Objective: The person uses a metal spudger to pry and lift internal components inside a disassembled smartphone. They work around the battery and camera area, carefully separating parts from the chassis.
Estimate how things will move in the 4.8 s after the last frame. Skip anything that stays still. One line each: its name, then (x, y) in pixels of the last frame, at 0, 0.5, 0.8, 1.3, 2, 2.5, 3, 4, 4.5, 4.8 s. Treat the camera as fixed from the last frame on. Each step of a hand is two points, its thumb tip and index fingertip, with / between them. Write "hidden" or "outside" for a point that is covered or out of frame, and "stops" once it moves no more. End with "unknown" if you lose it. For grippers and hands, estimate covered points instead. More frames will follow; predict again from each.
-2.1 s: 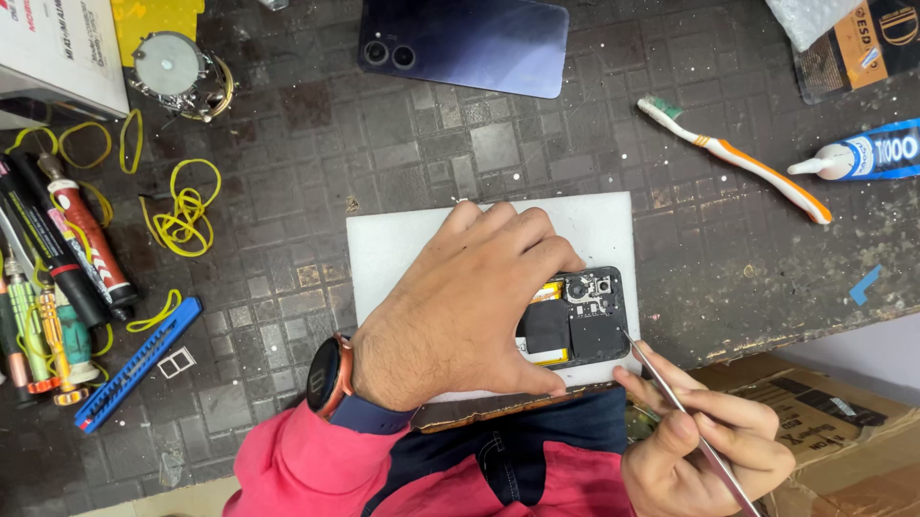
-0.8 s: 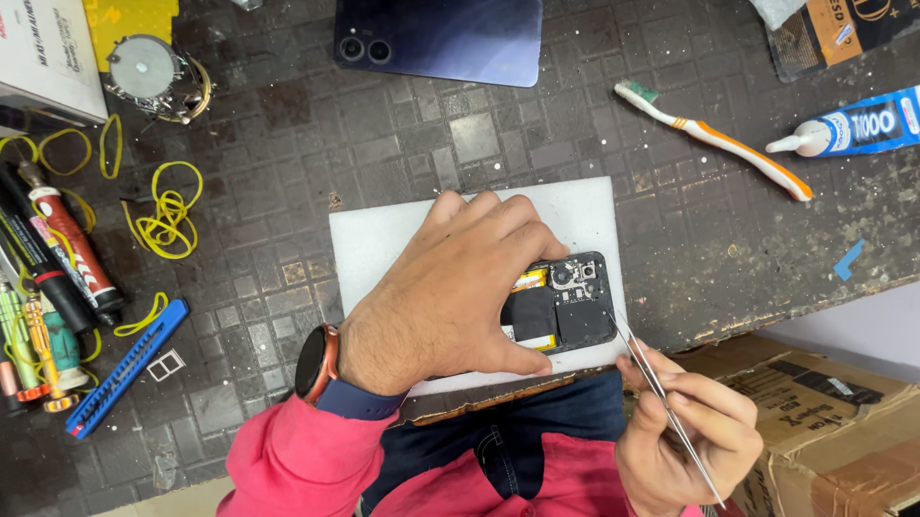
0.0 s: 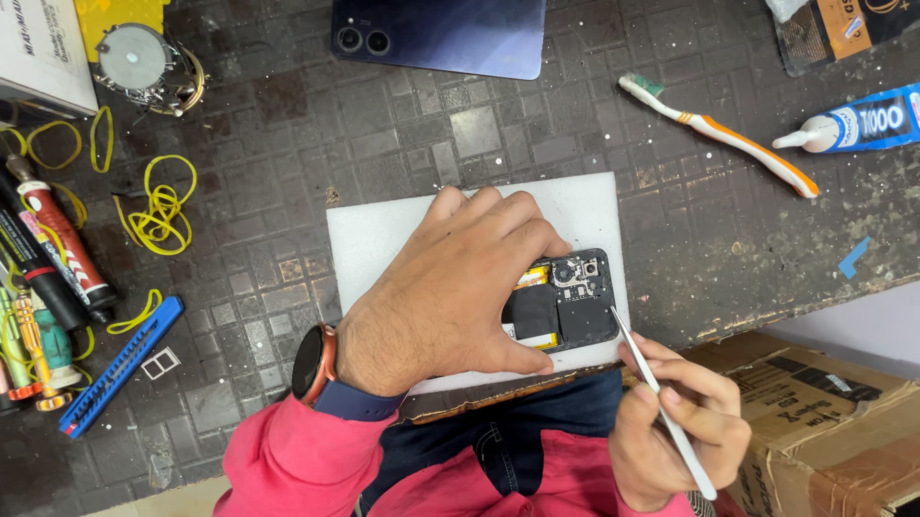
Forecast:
metal tweezers: (663, 402) (678, 406) (669, 403) (678, 376) (674, 384) (708, 381) (693, 365) (662, 373) stops
right hand: (646, 376)/(682, 394) (657, 381)/(701, 395) (651, 374)/(691, 392) (654, 358)/(692, 370) (656, 407)/(656, 382) (711, 396)/(692, 353) (654, 342)/(665, 328) (632, 337)/(645, 338) (632, 329)/(650, 336) (630, 338)/(648, 344)

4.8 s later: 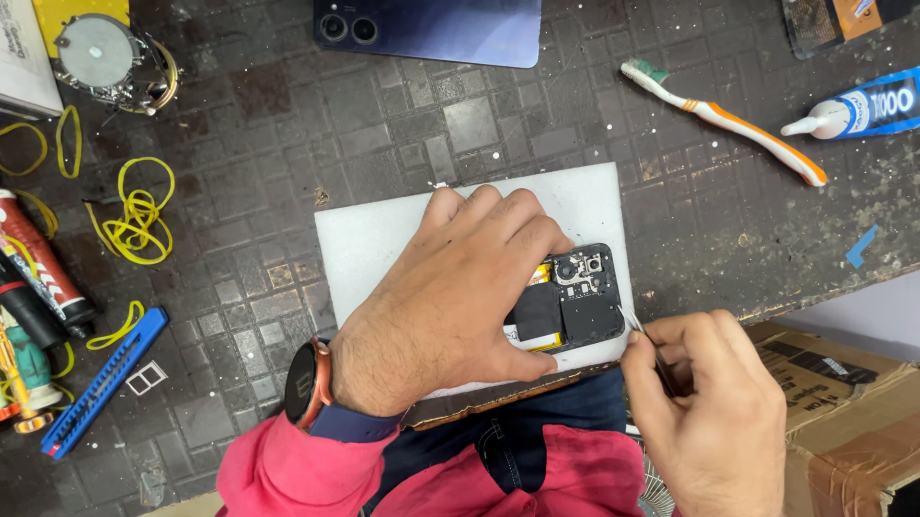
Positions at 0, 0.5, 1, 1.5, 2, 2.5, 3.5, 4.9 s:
metal tweezers: (666, 373) (661, 367) (683, 363) (680, 369) (666, 356) (713, 349) (645, 314) (725, 322)
right hand: (632, 338)/(650, 344) (630, 327)/(646, 337) (643, 323)/(658, 309) (643, 331)/(655, 323) (630, 316)/(643, 320) (676, 322)/(696, 302) (617, 296)/(642, 321) (690, 282)/(692, 300)

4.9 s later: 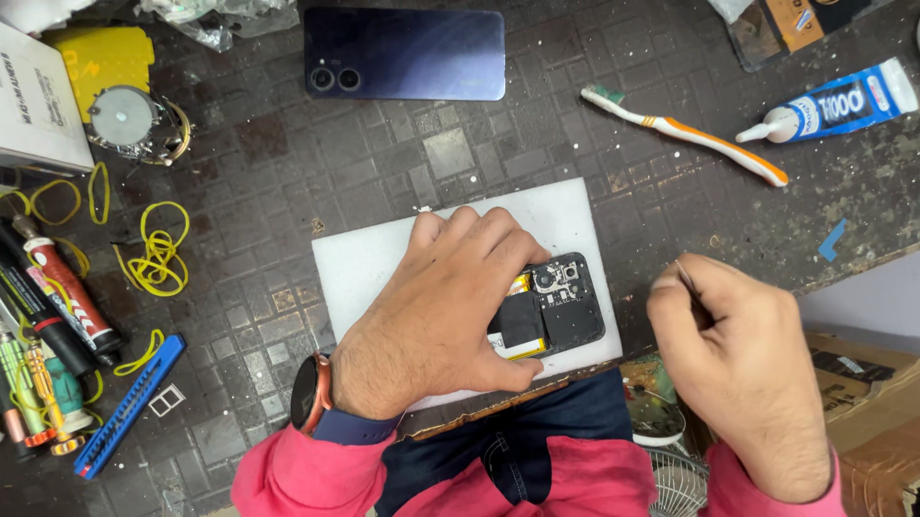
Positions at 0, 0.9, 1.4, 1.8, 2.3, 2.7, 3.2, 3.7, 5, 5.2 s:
metal tweezers: (704, 316) (659, 364) (644, 346) (656, 331) (783, 227) (731, 289) (712, 375) (663, 376) (650, 375) (646, 375)
right hand: (667, 280)/(673, 298) (617, 332)/(634, 333) (602, 308)/(623, 313) (619, 302)/(626, 290) (823, 289)/(802, 296) (697, 337)/(725, 292) (658, 334)/(697, 344) (635, 328)/(666, 349) (621, 326)/(651, 348) (616, 317)/(641, 342)

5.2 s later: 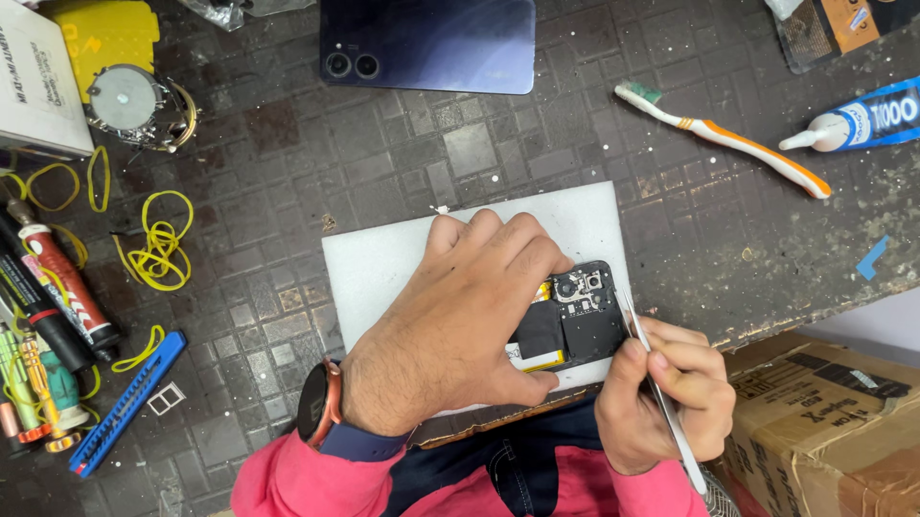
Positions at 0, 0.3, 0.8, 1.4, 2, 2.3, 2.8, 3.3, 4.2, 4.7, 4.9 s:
metal tweezers: (663, 393) (657, 379) (678, 392) (653, 375) (669, 386) (664, 384) (687, 388) (675, 381) (682, 384) (746, 390) (766, 398)
left hand: (542, 387)/(557, 280) (543, 385)/(558, 278) (538, 393)/(557, 281) (536, 390)/(557, 289) (537, 394)/(556, 284) (536, 390)/(557, 282) (544, 396)/(555, 282) (575, 393)/(555, 277) (304, 279)/(410, 297) (484, 261)/(453, 278) (541, 271)/(510, 251)
right hand: (633, 331)/(658, 359) (625, 326)/(654, 353) (644, 327)/(673, 360) (612, 323)/(643, 347) (632, 320)/(662, 351) (627, 311)/(650, 342) (650, 325)/(692, 357) (648, 318)/(682, 354) (634, 330)/(677, 348) (686, 366)/(697, 357) (709, 375)/(707, 364)

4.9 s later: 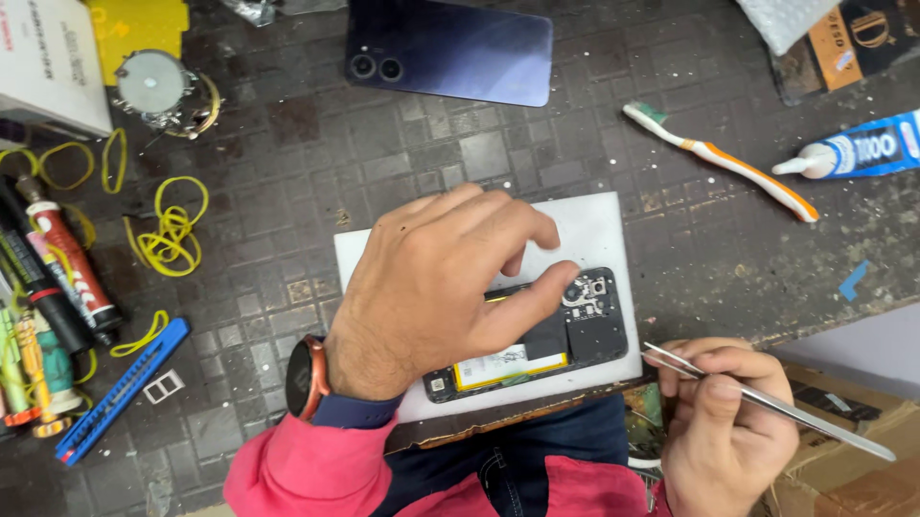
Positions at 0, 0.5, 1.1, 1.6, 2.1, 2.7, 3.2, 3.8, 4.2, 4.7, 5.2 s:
metal tweezers: (769, 402) (760, 397) (695, 410) (696, 406) (736, 360) (734, 353) (728, 352) (733, 362) (739, 363) (723, 366) (734, 377)
left hand: (567, 267)/(537, 245) (567, 298)/(536, 262) (556, 315)/(563, 276) (560, 312)/(561, 275) (572, 325)/(557, 256) (568, 317)/(555, 260) (573, 317)/(553, 261) (569, 319)/(550, 263) (571, 318)/(553, 262) stops
right hand: (715, 378)/(711, 368) (682, 370)/(718, 371) (648, 347)/(691, 368) (649, 350)/(692, 370) (689, 352)/(666, 350) (682, 338)/(666, 341) (671, 343)/(653, 344) (676, 352)/(657, 351) (678, 351)/(663, 347) (655, 358)/(641, 351) (672, 359)/(658, 353)

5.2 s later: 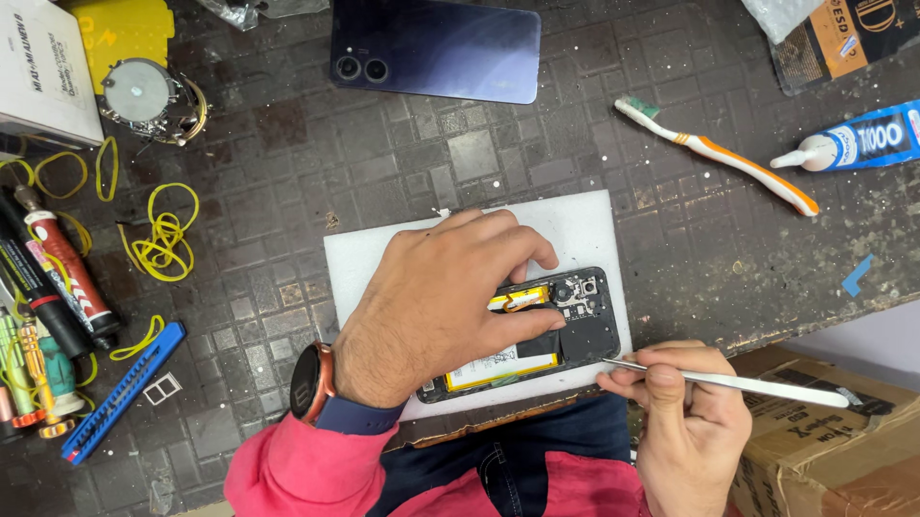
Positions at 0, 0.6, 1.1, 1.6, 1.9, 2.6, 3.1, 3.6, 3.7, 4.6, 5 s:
metal tweezers: (724, 381) (700, 382) (716, 404) (726, 438) (673, 390) (702, 357) (696, 358) (663, 368) (642, 370) (612, 387) (636, 441)
right hand: (662, 363)/(648, 356) (626, 368)/(616, 359) (690, 405)/(693, 358) (739, 443)/(736, 408) (654, 385)/(655, 366) (639, 369)/(634, 343) (632, 369)/(629, 345) (595, 378)/(592, 362) (579, 384)/(573, 364) (540, 399)/(526, 375) (578, 414)/(587, 404)

